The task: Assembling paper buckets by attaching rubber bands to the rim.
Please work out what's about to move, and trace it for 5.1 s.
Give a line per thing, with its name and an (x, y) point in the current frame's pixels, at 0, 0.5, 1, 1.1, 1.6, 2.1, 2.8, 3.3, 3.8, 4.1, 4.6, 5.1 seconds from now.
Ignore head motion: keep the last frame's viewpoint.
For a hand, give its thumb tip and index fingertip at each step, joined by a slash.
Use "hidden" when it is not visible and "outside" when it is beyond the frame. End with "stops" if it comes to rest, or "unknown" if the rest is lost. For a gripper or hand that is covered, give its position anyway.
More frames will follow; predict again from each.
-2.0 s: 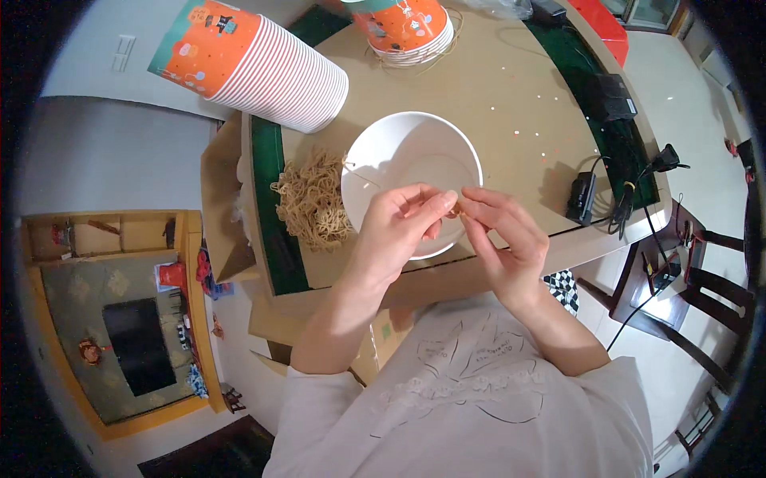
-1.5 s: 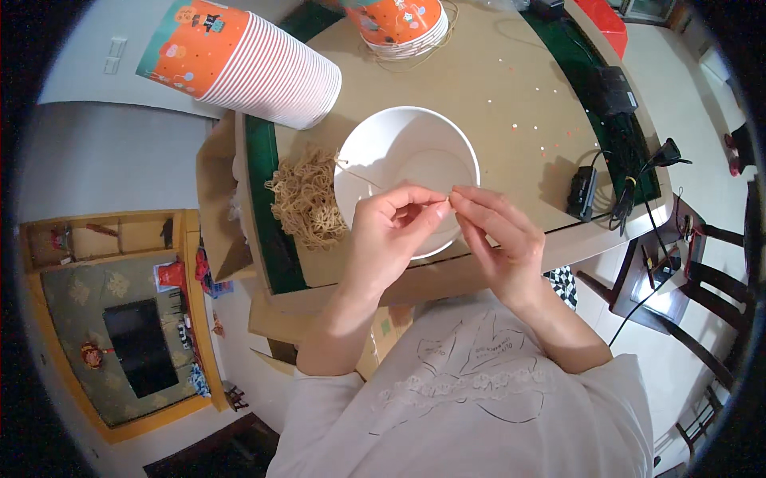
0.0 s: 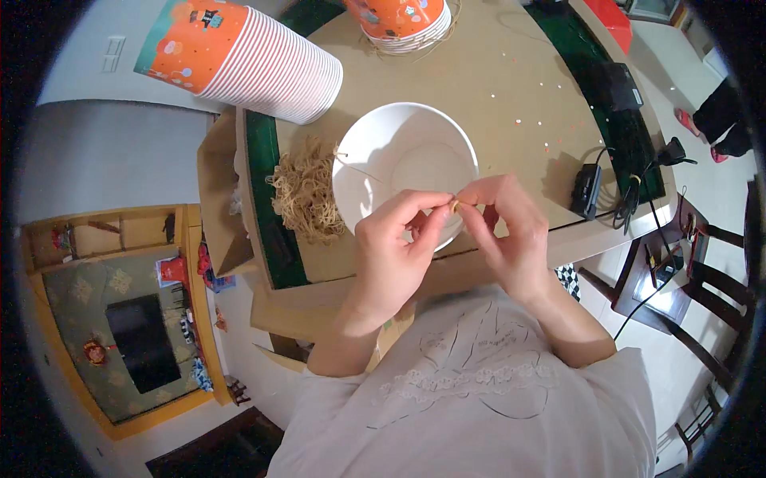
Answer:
orange printed paper bucket: (405, 173) (404, 168) (407, 179) (407, 180) (410, 184) (412, 195) (414, 195) (410, 203) (408, 204) (400, 212) (395, 214) (404, 220)
tan string band: (454, 204) (446, 206) (448, 209) (446, 210) (445, 211) (445, 210) (443, 211) (440, 219) (452, 234) (449, 267) (436, 239) (408, 211)
left hand: (443, 209)/(445, 199) (437, 212)/(437, 202) (436, 216)/(438, 209) (433, 215)/(436, 209) (434, 214)/(434, 209) (436, 214)/(435, 210) (435, 218)/(435, 209) (438, 225)/(434, 218) (442, 239)/(438, 237) (424, 280)/(425, 277) (416, 240)/(422, 237) (370, 213)/(382, 209)
right hand: (464, 210)/(467, 199) (458, 218)/(462, 202) (460, 218)/(462, 200) (460, 217)/(462, 201) (460, 218)/(463, 208) (457, 217)/(457, 210) (459, 220)/(460, 211) (461, 224)/(464, 213) (464, 238)/(471, 226) (484, 232)/(489, 220) (490, 215)/(495, 197) (458, 244)/(465, 216)

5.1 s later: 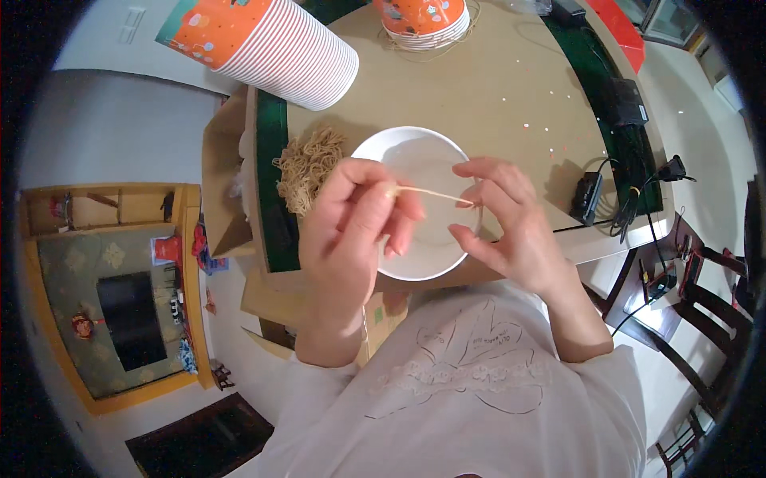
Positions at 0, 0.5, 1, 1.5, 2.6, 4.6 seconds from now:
orange printed paper bucket: (414, 203) (414, 200) (421, 194) (458, 211) outside outside
orange printed paper bucket: (213, 26) (213, 26) (213, 26) (213, 26) (213, 26) outside
tan string band: (421, 191) (410, 201) (372, 162) (394, 248) hidden hidden
left hand: (384, 190)/(396, 187) (367, 202)/(369, 181) (347, 168)/(357, 165) (410, 186)/(423, 186) outside (146, 155)/(157, 125)
right hand: (462, 234)/(471, 206) (476, 213)/(484, 204) (473, 171)/(464, 160) (492, 149)/(484, 151) outside outside

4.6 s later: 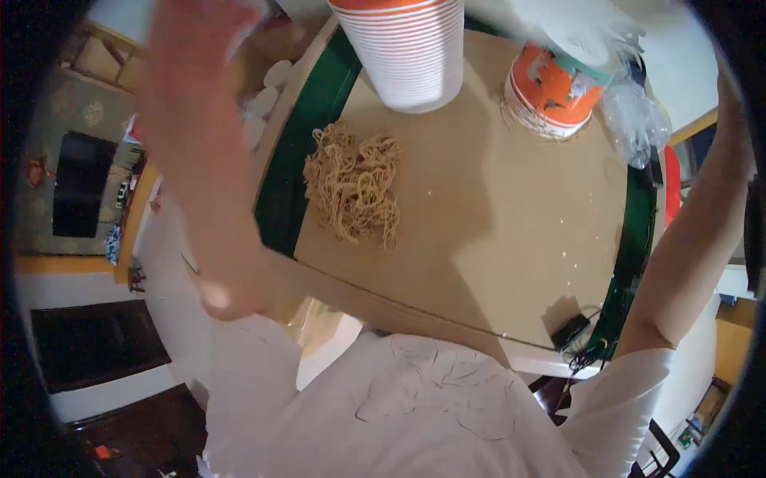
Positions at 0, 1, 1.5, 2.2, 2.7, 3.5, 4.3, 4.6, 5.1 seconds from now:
orange printed paper bucket: (569, 17) (501, 191) (492, 197) stops
tan string band: hidden hidden hidden hidden (220, 130) (271, 205) hidden hidden (519, 361)
left hand: (163, 79)/(196, 38) (437, 315)/(440, 305) (415, 306)/(419, 299) (328, 170)/(326, 167) (124, 58)/(132, 52) (245, 153)/(245, 144) (296, 156)/(292, 155) (293, 184)/(285, 167) (444, 338)/(463, 316)
right hand: (667, 24)/(662, 6) (565, 189)/(567, 168) (465, 329)/(465, 307) (482, 308)/(482, 297) (474, 310)/(468, 301) (343, 155)/(357, 117) unknown

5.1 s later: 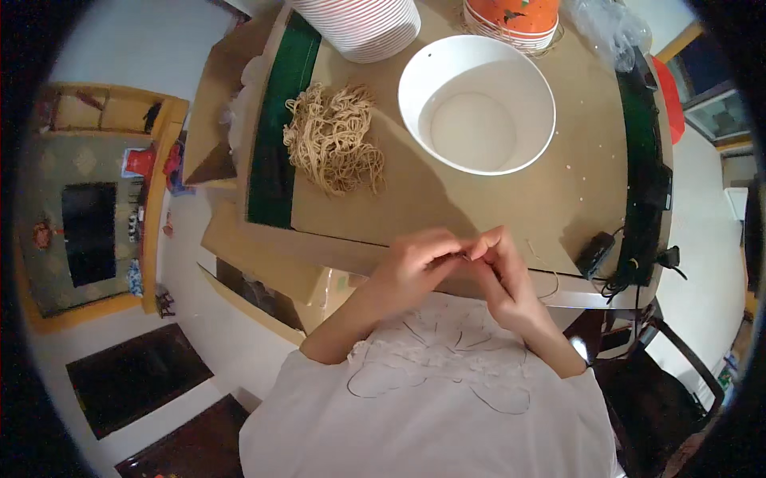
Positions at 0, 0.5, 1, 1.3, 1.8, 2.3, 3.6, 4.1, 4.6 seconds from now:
tan string band: (545, 284) (481, 242) (478, 248) (477, 250) (479, 247) (479, 246) (513, 245) stops
left hand: (458, 269)/(473, 239) (455, 241)/(462, 235) (454, 231)/(450, 249) (456, 241)/(454, 250) (455, 234)/(450, 249) (455, 234)/(451, 247) (497, 150)/(510, 142) (500, 151)/(515, 144) (511, 151)/(520, 148)
right hand: (478, 262)/(477, 251) (478, 251)/(480, 241) (478, 254)/(481, 247) (467, 258)/(468, 249) (469, 252)/(470, 244) (467, 251)/(468, 243) (522, 169)/(519, 166) (520, 165)/(516, 166) (518, 160)/(514, 161)

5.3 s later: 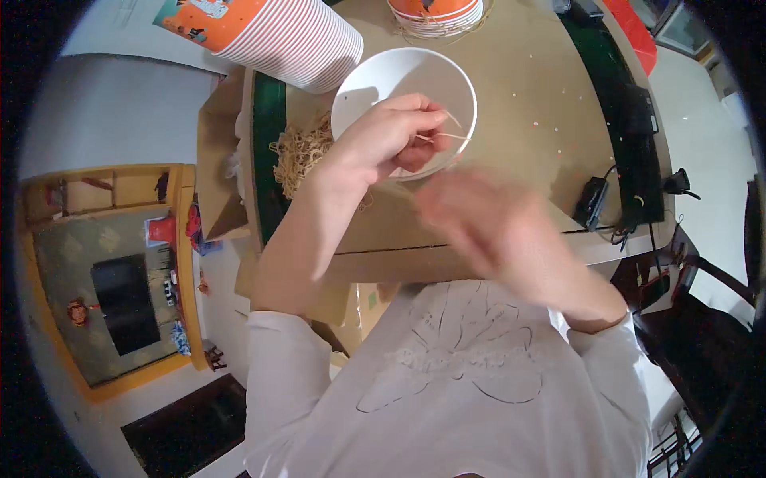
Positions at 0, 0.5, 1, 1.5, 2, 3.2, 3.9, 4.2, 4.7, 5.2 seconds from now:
orange printed paper bucket: (405, 108) (381, 112) (389, 102) (387, 98) (389, 109) (382, 114) (381, 117) (382, 118) (382, 119) (388, 118)
tan string band: (445, 135) (421, 177) (424, 183) (423, 183) (400, 180) (418, 187) (418, 194) stops
left hand: (441, 112)/(444, 116) (430, 104)/(429, 106) (429, 145)/(426, 139) (432, 134)/(441, 127) (424, 110)/(431, 118) (422, 125)/(421, 125) (417, 129)/(421, 115) (412, 126)/(413, 123) stops
right hand: (449, 211)/(438, 195) (450, 108)/(446, 94) (447, 104)/(447, 99) (448, 103)/(446, 102) (445, 120)/(443, 109) (435, 127)/(438, 120) (433, 127)/(438, 120) (433, 135)/(439, 117) (439, 136)/(440, 121) (432, 139)/(435, 128)

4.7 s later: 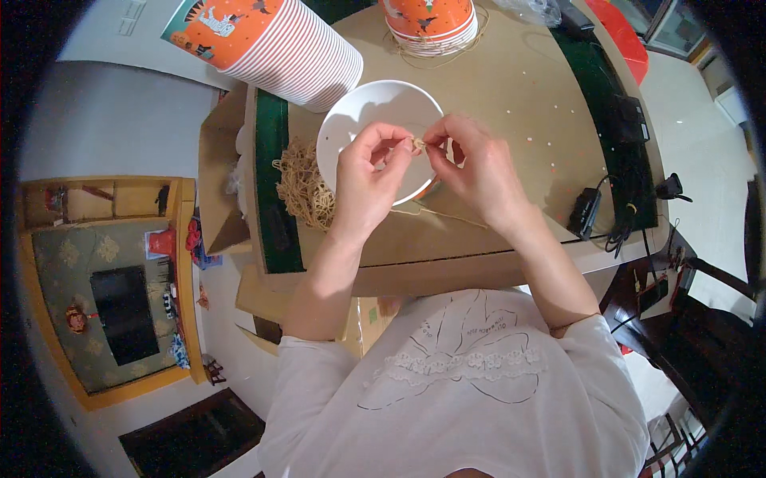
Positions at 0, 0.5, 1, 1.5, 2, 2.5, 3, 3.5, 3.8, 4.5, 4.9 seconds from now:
orange printed paper bucket: (382, 139) (388, 138) (389, 138) (393, 153) (389, 155) (389, 155) (384, 148) (417, 127) (424, 129) (399, 143) (402, 150)
tan string band: (416, 210) (413, 211) (405, 212) (407, 145) (415, 145) (416, 145) (429, 190) (356, 137) (332, 142) (470, 214) (581, 209)
left hand: (409, 144)/(409, 141) (408, 145)/(410, 142) (410, 146)/(413, 145) (394, 138)/(394, 141) (403, 139)/(404, 140) (407, 152)/(405, 150) (409, 191)/(415, 187) (318, 147)/(330, 141) (316, 175)/(318, 156) (409, 195)/(377, 134) (398, 196)/(404, 177)
right hand: (437, 154)/(437, 140) (430, 157)/(433, 146) (428, 153)/(434, 148) (428, 155)/(433, 152) (428, 154)/(431, 144) (436, 154)/(436, 144) (461, 161)/(452, 153) (468, 177)/(466, 168) (424, 200)/(418, 189) (506, 245)/(486, 246) (706, 244)/(673, 261)

